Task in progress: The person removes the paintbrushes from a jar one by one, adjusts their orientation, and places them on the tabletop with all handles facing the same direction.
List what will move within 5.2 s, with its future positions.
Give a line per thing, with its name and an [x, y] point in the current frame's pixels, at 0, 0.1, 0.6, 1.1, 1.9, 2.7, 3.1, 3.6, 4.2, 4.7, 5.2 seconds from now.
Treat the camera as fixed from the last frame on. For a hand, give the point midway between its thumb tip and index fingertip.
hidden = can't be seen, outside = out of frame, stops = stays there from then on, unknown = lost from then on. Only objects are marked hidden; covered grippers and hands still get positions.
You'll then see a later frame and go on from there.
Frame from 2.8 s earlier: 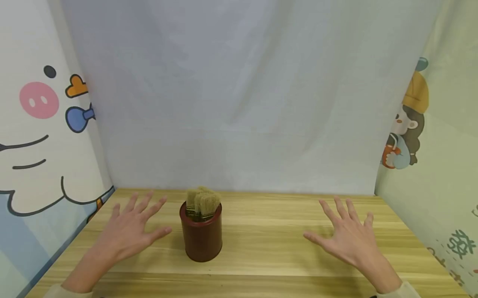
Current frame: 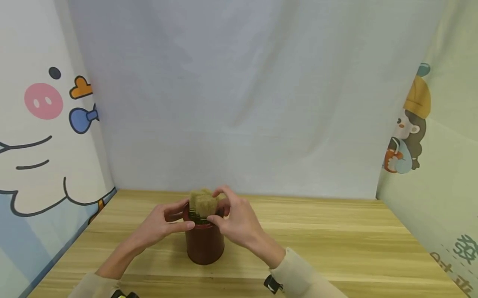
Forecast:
yellow-handled paintbrush: [207, 212] [206, 213] [209, 209] [218, 197] [235, 185] [251, 203] [251, 223] [250, 229] [250, 233] [248, 236] [247, 239]
right hand: [209, 205] [209, 205] [209, 199] [213, 181] [238, 157] [252, 182] [250, 195] [250, 203] [249, 206] [247, 210] [247, 215]

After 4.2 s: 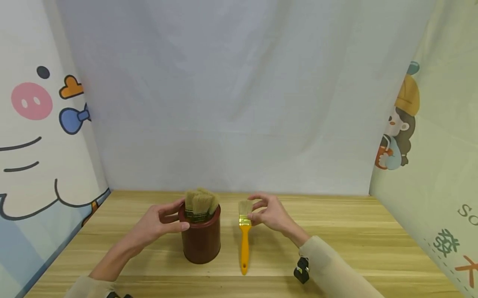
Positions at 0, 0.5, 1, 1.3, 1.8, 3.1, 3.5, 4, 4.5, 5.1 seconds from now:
yellow-handled paintbrush: [245, 233] [244, 235] [243, 238] [243, 239] [243, 239] [243, 261] stops
right hand: [244, 205] [243, 208] [242, 213] [242, 215] [242, 215] [244, 213] [241, 224] [237, 230] [214, 216] [204, 203]

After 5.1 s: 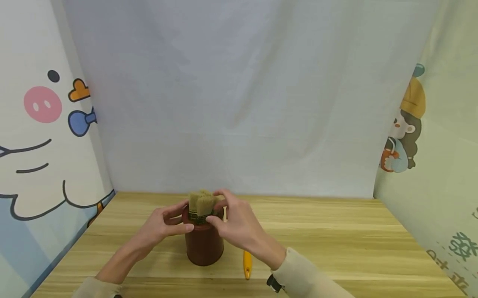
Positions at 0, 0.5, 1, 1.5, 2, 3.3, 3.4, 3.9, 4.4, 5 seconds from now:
yellow-handled paintbrush: hidden hidden hidden [203, 212] [203, 212] [206, 214] [206, 213] [207, 208] [210, 203] [217, 190]
right hand: [208, 204] [205, 206] [204, 204] [206, 204] [206, 203] [207, 203] [207, 202] [209, 194] [211, 184] [222, 169]

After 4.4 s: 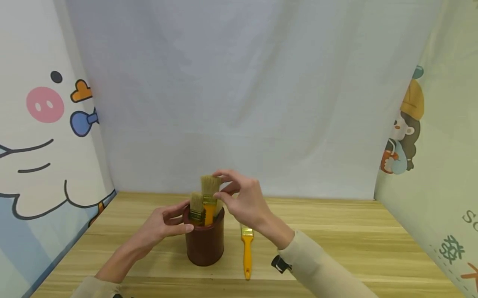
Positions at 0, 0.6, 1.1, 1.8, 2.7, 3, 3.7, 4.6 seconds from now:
yellow-handled paintbrush: [210, 203] [219, 187] [235, 186] [256, 215] [267, 239] [267, 241] stops
right hand: [211, 184] [222, 168] [237, 167] [254, 187] [263, 209] [262, 213] [263, 218] [261, 220]

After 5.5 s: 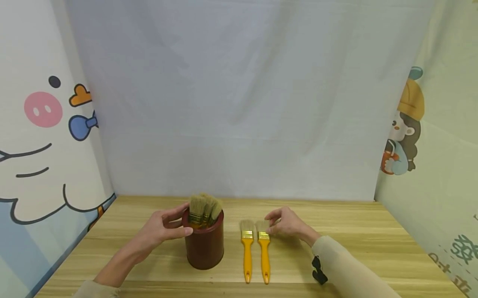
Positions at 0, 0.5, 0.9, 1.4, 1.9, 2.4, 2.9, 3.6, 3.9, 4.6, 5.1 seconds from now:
yellow-handled paintbrush: [264, 248] [262, 234] stops
right hand: [262, 223] [262, 220] [259, 206] [238, 207] [213, 211] [203, 212] [199, 208] [193, 205] [195, 206] [191, 207] [196, 208]

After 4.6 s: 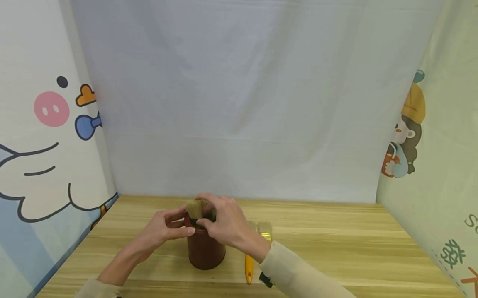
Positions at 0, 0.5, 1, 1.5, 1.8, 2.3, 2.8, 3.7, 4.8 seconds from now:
yellow-handled paintbrush: [196, 213] [198, 214] [204, 212] [210, 208] [211, 207] [212, 202] [215, 195] [236, 191] [271, 232]
right hand: [195, 207] [200, 207] [206, 204] [210, 196] [211, 193] [212, 185] [218, 175] [239, 171] [270, 201]

